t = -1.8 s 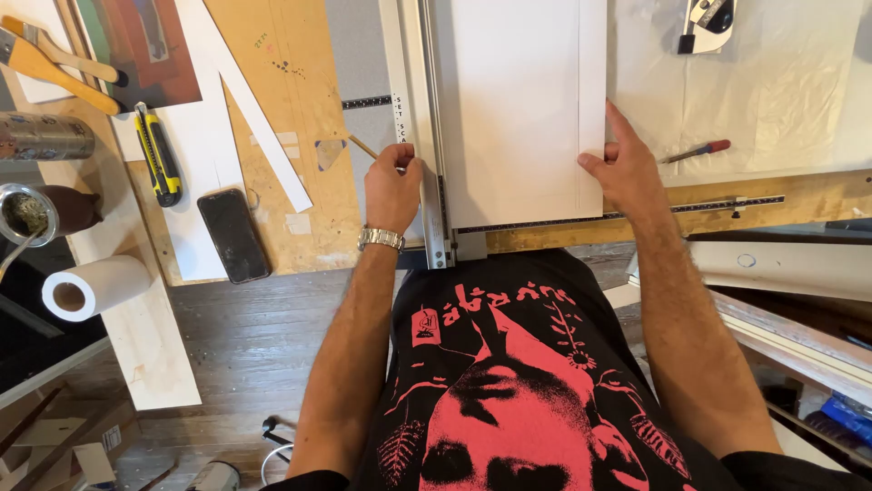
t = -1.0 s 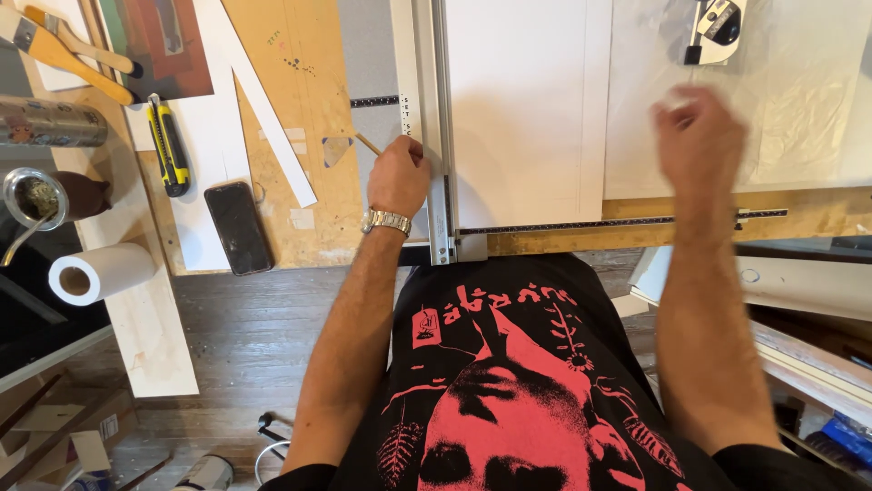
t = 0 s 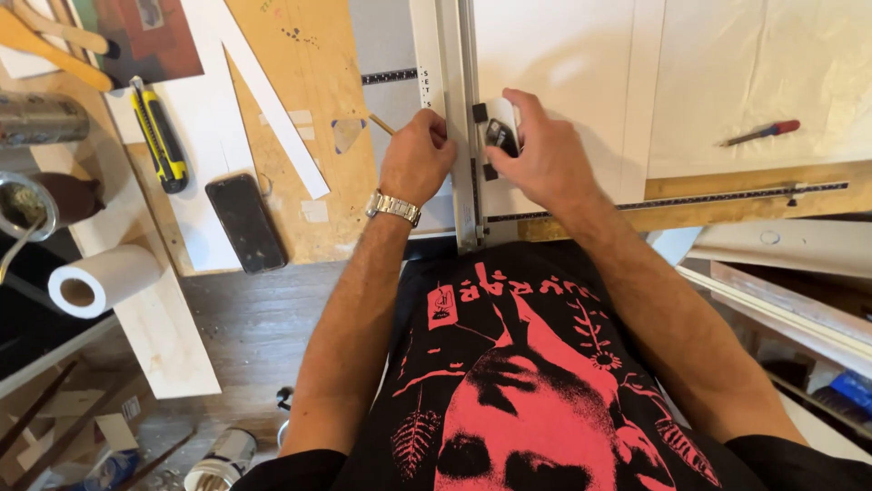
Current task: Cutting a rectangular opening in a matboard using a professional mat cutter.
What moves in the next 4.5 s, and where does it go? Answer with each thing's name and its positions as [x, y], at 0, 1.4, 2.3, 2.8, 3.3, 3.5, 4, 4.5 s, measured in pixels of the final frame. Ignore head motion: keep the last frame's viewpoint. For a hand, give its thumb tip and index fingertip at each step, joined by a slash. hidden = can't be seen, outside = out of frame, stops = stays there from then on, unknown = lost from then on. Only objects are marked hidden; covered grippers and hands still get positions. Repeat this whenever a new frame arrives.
black and silver mat cutter head: [499, 136] [497, 184] [496, 114] outside outside outside [495, 82] [496, 183]
left hand: [444, 146]/[444, 139] [450, 165]/[472, 150] [457, 166]/[449, 141] [460, 171]/[444, 143] [460, 171]/[442, 145] [459, 171]/[443, 146] [454, 161]/[443, 131] [459, 155]/[457, 87]
right hand: [488, 151]/[506, 95] [649, 174]/[661, 161] [500, 154]/[511, 160] outside/[502, 11] outside/[508, 5] outside [485, 86]/[501, 29] [493, 184]/[503, 143]

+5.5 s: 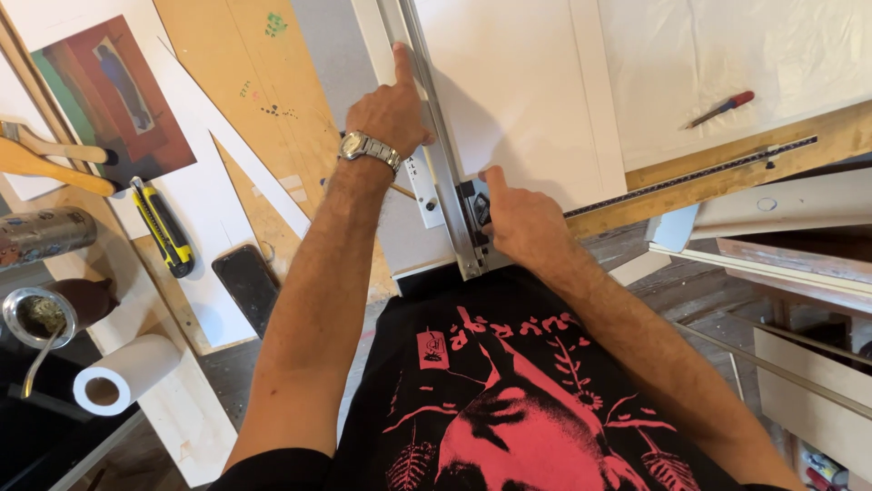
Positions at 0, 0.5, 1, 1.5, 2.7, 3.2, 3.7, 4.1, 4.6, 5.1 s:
white matboard: [518, 75] [518, 75] [518, 75] [518, 75] [518, 75] [518, 75] [518, 75] [518, 87] [617, 50] [602, 106]
black and silver mat cutter head: [478, 207] [480, 209] [484, 214] [441, 66] outside outside stops
hinged aluminium guide rail: [431, 109] [431, 109] [431, 109] [431, 109] [431, 109] [431, 109] [359, 120] [291, 144] [293, 155] [282, 151]
left hand: [432, 140]/[397, 44] [433, 142]/[397, 44] [427, 133]/[395, 51] [409, 116]/[393, 49] [425, 135]/[382, 60] [457, 198]/[426, 183] [388, 189]/[380, 205] [338, 220]/[314, 228] [345, 226]/[309, 226] [460, 214]/[436, 195]
right hand: [496, 234]/[489, 183] [480, 230]/[487, 181] [487, 230]/[502, 188] [441, 84]/[457, 37] outside [671, 67]/[684, 39] [607, 110]/[618, 91] [616, 79]/[615, 78] outside [601, 3]/outside

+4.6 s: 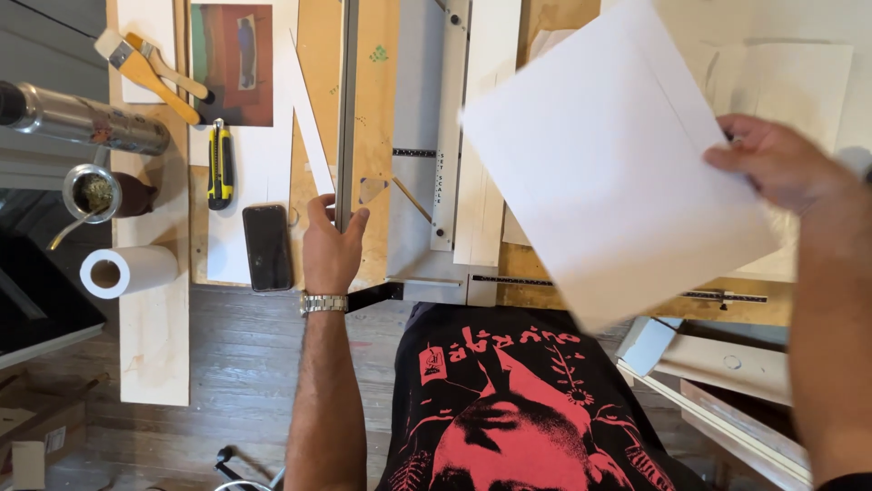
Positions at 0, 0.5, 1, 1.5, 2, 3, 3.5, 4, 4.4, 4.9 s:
white matboard: [620, 164] [596, 198] [564, 185] [566, 185] [563, 183] [569, 191] stops
hinged aluminium guide rail: [346, 143] [341, 136] [341, 136] [341, 136] [341, 136] [338, 141] [342, 146] [357, 150] [366, 151] [458, 162]
pencil with red cap: [682, 241] [682, 241] [682, 241] [752, 257] [762, 248] stops
left hand: [363, 210]/[335, 201] [457, 240]/[443, 217] [456, 263]/[448, 241] [447, 228]/[436, 205] [459, 246]/[454, 213] [359, 183]/[324, 156] [360, 184]/[328, 161] [370, 188]/[351, 161] [380, 188]/[355, 161] [442, 202]/[440, 195]
right hand: [712, 157]/[699, 136] [614, 124]/[597, 114] [720, 132]/[718, 124] [751, 261]/[756, 254] [657, 226]/[672, 217] [655, 242]/[679, 204] [654, 245]/[677, 208] [652, 246]/[675, 209] [651, 246]/[675, 209] [656, 240]/[674, 211]

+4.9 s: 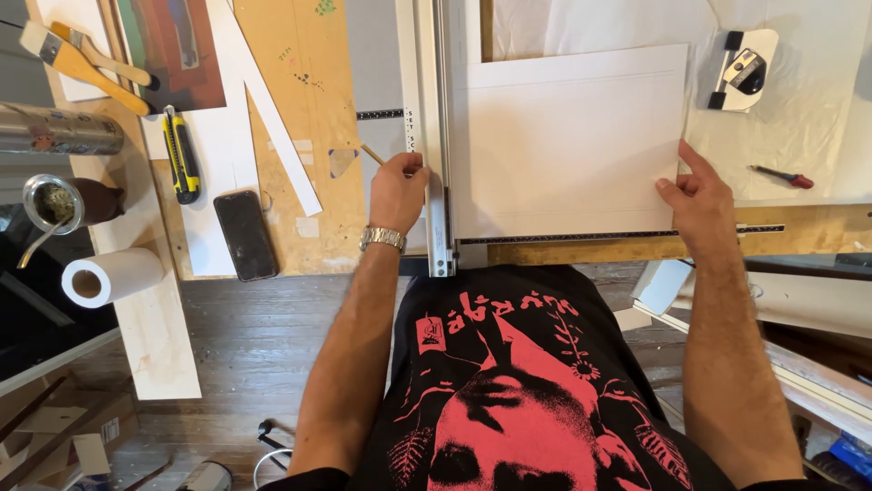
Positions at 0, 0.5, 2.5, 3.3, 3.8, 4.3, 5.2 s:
white matboard: [561, 145] [563, 144] [484, 106] [484, 106] [484, 106] [484, 106] [551, 139]
left hand: [423, 169]/[422, 161] [429, 182]/[430, 174] [426, 218]/[416, 193] [421, 212]/[412, 191] [420, 207]/[410, 188] [421, 210]/[413, 192] [424, 213]/[416, 192]

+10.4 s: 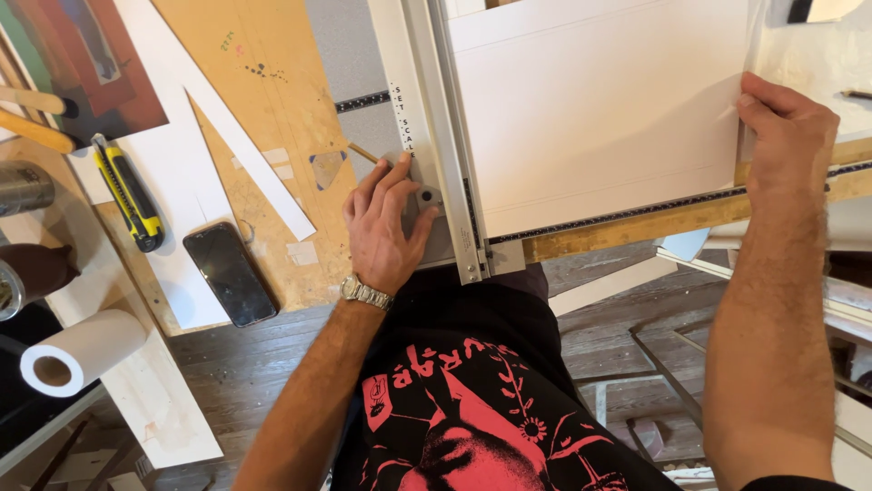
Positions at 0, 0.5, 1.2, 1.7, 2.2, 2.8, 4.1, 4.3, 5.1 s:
black and silver mat cutter head: [820, 8] [820, 8] [820, 8] [820, 8] [820, 8] [820, 8] [490, 178] [489, 183] [498, 187]
left hand: [433, 205]/[417, 190] [436, 195]/[420, 194] [433, 195]/[423, 192] [429, 196]/[427, 195] outside outside [430, 228]/[427, 208] [448, 228]/[445, 208] [476, 233]/[464, 183]
right hand: [739, 99]/[749, 78] [740, 99]/[752, 77] [743, 97]/[754, 76] [746, 99]/[757, 79] [750, 107]/[755, 88] [756, 101]/[756, 83] [478, 189]/[490, 134] [476, 192]/[493, 139] [487, 198]/[506, 147]

